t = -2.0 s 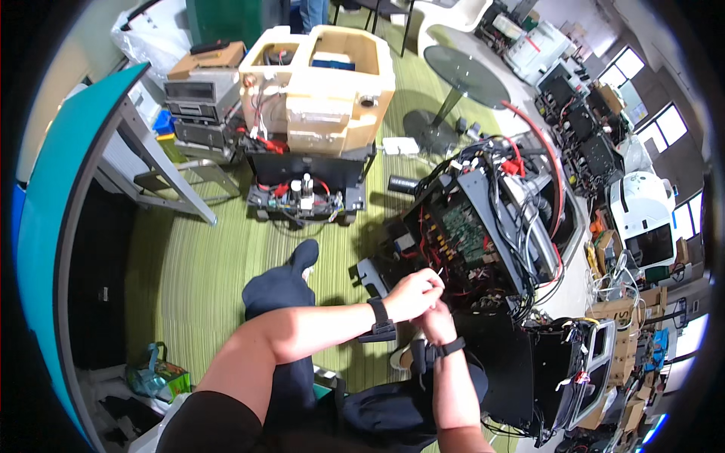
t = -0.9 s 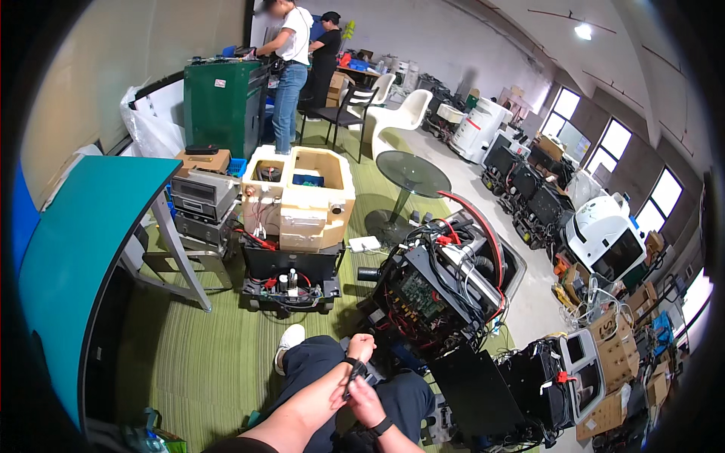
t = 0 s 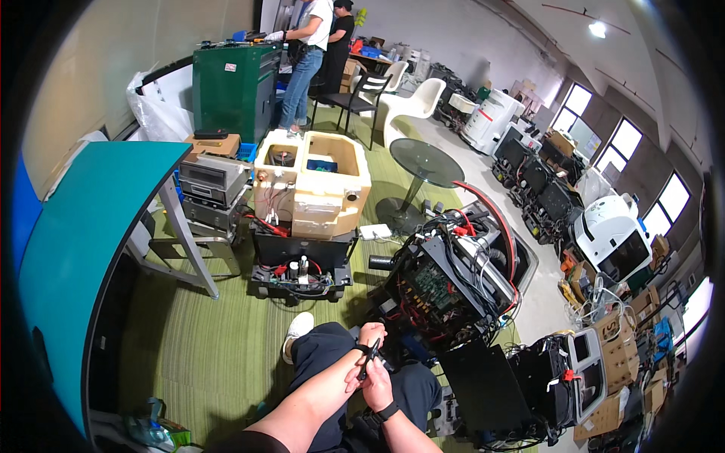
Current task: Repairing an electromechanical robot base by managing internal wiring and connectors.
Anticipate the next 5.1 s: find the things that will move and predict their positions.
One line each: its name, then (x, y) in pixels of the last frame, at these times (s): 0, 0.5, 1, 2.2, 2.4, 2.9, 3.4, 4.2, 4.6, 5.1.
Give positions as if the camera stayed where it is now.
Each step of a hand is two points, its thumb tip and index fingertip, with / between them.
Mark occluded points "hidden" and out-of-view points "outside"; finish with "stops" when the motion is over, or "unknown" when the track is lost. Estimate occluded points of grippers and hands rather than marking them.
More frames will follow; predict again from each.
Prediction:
black and silver screwdriver: (368, 361) (335, 380) (385, 353) (400, 326) (405, 326) (414, 314) (417, 317) stops
left hand: (382, 325)/(383, 328) (384, 328)/(386, 328) (375, 327)/(378, 327) (402, 318)/(404, 324) (402, 324)/(404, 329) (406, 322)/(408, 327) (418, 319)/(420, 324) stops
right hand: (372, 361)/(360, 362) (339, 387)/(325, 387) (382, 357)/(374, 358) (408, 316)/(403, 322) (411, 315)/(404, 319) (412, 312)/(407, 314) (426, 308)/(418, 308) stops

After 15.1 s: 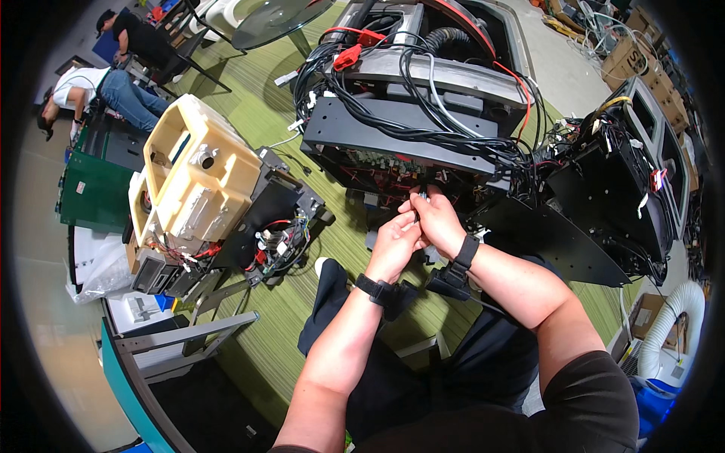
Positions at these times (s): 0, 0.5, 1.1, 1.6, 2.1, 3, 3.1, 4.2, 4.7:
right hand: (415, 196)/(412, 196) (414, 196)/(412, 197) (414, 196)/(412, 195) (413, 196)/(410, 196) (418, 189)/(408, 195) (418, 188)/(410, 195) (418, 188)/(410, 195) (430, 186)/(414, 194) (429, 187)/(412, 195)

